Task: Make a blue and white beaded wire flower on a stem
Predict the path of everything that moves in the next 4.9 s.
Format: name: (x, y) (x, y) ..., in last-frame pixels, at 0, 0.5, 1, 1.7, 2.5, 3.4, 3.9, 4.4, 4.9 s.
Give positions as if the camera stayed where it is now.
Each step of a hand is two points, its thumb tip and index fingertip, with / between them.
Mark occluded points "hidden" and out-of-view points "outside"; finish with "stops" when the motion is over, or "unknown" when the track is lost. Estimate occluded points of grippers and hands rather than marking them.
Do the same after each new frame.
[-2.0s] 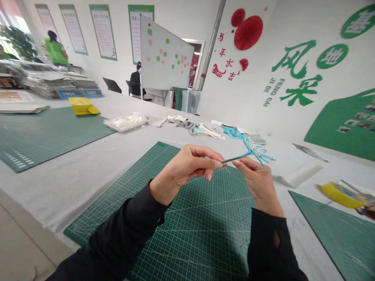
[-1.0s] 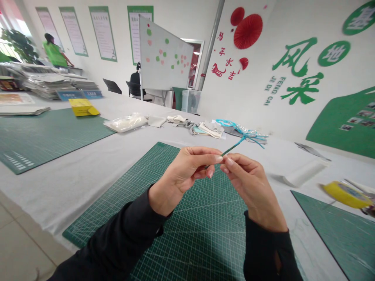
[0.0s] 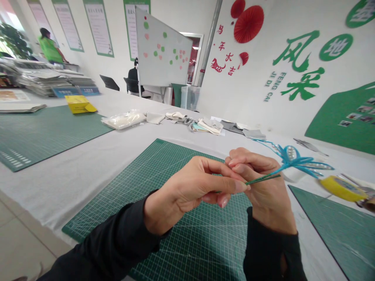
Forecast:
blue and white beaded wire flower on green stem: (288, 163) (296, 174) (296, 171) (293, 166) (262, 134) (238, 132) (235, 154) (240, 181) (246, 207)
thin green thread: hidden hidden hidden hidden hidden hidden (245, 212) (256, 214) hidden
left hand: (250, 185)/(244, 188) (259, 189)/(243, 190) (256, 187)/(241, 187) (255, 189)/(239, 186) (241, 163)/(228, 164) (220, 152)/(219, 152) (217, 164)/(217, 163) (214, 178)/(216, 179) (216, 193)/(222, 196)
right hand: (230, 165)/(232, 167) (233, 166)/(236, 167) (237, 161)/(240, 162) (238, 163)/(244, 163) (241, 163)/(243, 164) (250, 168)/(249, 170) (256, 169)/(250, 166) (257, 164)/(253, 160) (255, 159)/(252, 153)

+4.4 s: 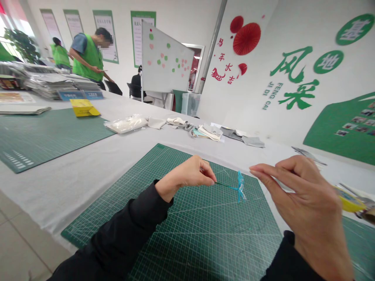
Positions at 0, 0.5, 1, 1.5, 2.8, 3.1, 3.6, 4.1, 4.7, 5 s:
blue and white beaded wire flower on green stem: (239, 187) (245, 213) (255, 164) (247, 149) (274, 164) (275, 165) (275, 163) (272, 156) (265, 153) (250, 146)
left hand: (214, 184)/(217, 185) (217, 199)/(222, 202) (226, 172)/(226, 172) (223, 164)/(222, 163) (245, 185)/(239, 186) (246, 186)/(240, 188) (248, 183)/(237, 182) (248, 178)/(236, 178) (244, 174)/(232, 175) (235, 166)/(225, 167)
right hand: (256, 172)/(252, 168) (253, 167)/(251, 161) (227, 168)/(224, 168) (223, 184)/(214, 161) (229, 165)/(229, 167) (230, 165)/(230, 168) (238, 163)/(239, 166) (240, 168)/(242, 166) (245, 168)/(245, 168) (246, 170)/(245, 168)

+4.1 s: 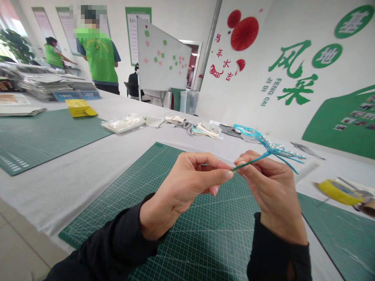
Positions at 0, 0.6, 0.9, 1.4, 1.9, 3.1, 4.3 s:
blue and white beaded wire flower on green stem: (268, 151) (261, 149) (246, 141) (233, 141) (233, 142) (234, 153) (244, 213)
thin green thread: hidden hidden hidden hidden (232, 241) (233, 228) hidden
left hand: (243, 175)/(232, 175) (240, 171)/(228, 172) (231, 162)/(221, 164) (221, 158)/(215, 158) (219, 158)/(216, 157) (213, 163)/(215, 163) (211, 198)/(217, 201)
right hand: (237, 164)/(239, 163) (242, 164)/(242, 164) (243, 167)/(243, 164) (234, 165)/(231, 165) (232, 168)/(228, 170) (244, 172)/(243, 176) (251, 159)/(249, 155)

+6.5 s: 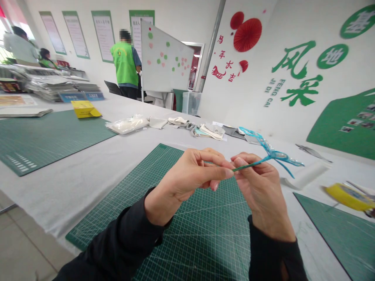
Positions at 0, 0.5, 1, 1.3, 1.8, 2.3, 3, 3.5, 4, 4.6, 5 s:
blue and white beaded wire flower on green stem: (270, 155) (289, 175) (299, 178) (298, 174) (284, 160) (256, 135) (248, 137) (239, 138) (248, 169) (244, 196) (248, 231)
thin green thread: hidden hidden hidden hidden hidden hidden hidden (265, 238) (287, 237) (288, 229) (275, 210)
left hand: (239, 174)/(236, 172) (250, 191)/(246, 191) (258, 192)/(250, 194) (263, 193)/(250, 188) (255, 180)/(239, 178) (240, 162)/(226, 163) (233, 159)/(224, 160) (224, 158)/(220, 159) (222, 174)/(223, 175) (214, 185)/(219, 190) (218, 204)/(224, 211)
right hand: (236, 161)/(239, 161) (235, 166)/(238, 167) (234, 167)/(239, 168) (241, 161)/(245, 162) (244, 160)/(249, 161) (247, 168)/(251, 164) (243, 170)/(240, 170) (279, 196)/(275, 194) (285, 189)/(285, 184) (286, 179)/(289, 174) (271, 165)/(268, 159)

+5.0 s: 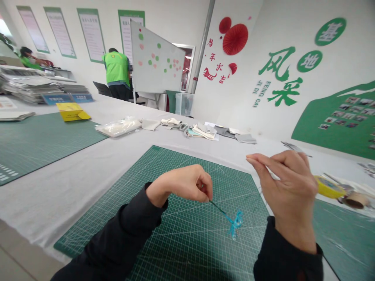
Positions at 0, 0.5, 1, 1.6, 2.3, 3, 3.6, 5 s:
blue and white beaded wire flower on green stem: (233, 222) (259, 210) (243, 166) (237, 149) (260, 164) (264, 167) (248, 147) (227, 151)
thin green thread: (255, 201) hidden hidden hidden hidden hidden hidden (241, 221)
left hand: (207, 200)/(212, 206) (222, 196)/(226, 199) (217, 174)/(216, 174) (213, 166)/(213, 166) (233, 181)/(228, 182) (236, 183)/(228, 182) (228, 169)/(220, 169) (208, 162)/(209, 162)
right hand: (252, 162)/(249, 156) (228, 163)/(228, 163) (224, 175)/(217, 167) (219, 165)/(218, 166) (215, 160)/(216, 162) (223, 158)/(223, 160) (233, 158)/(235, 159) (251, 195)/(245, 190)

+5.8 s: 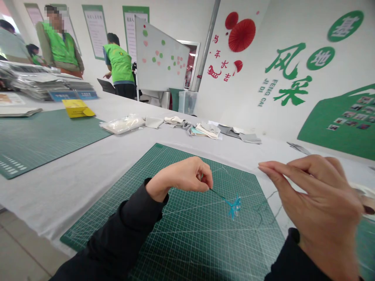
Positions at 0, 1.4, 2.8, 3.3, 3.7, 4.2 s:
blue and white beaded wire flower on green stem: (232, 206) (233, 158) (264, 167) (270, 171) (262, 161) (250, 149)
left hand: (206, 189)/(212, 194) (209, 165)/(209, 164) (234, 180)/(228, 181) (236, 182)/(229, 182) (234, 175)/(225, 175) (226, 165)/(217, 165)
right hand: (265, 170)/(267, 164) (243, 184)/(239, 178) (226, 164)/(226, 167) (227, 163)/(228, 169) (232, 161)/(233, 165) (233, 164)/(232, 167)

